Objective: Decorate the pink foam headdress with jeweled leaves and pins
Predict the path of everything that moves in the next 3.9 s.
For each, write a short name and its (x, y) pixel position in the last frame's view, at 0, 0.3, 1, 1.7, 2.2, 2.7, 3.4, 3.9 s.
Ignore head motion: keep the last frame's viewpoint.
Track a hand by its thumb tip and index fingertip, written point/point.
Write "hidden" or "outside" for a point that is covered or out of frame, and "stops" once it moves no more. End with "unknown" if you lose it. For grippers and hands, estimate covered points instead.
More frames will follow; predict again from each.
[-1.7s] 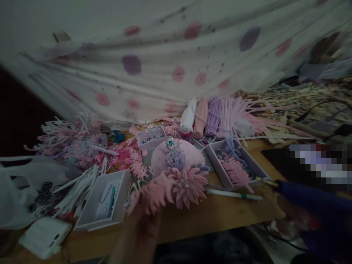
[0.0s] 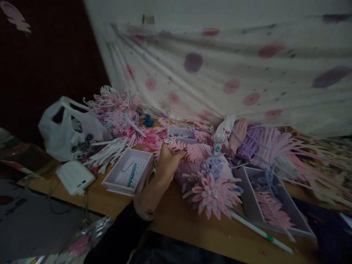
pink jeweled leaf: (186, 151) (186, 150) (193, 148) (194, 147) (197, 146) (195, 146) (196, 147) (192, 147)
left hand: (185, 152)/(176, 146) (187, 151)/(179, 144) (192, 149)/(185, 139) (198, 151)/(188, 143) (199, 154)/(193, 143) (199, 152)/(190, 141) (207, 155)/(193, 142) (199, 152)/(187, 141)

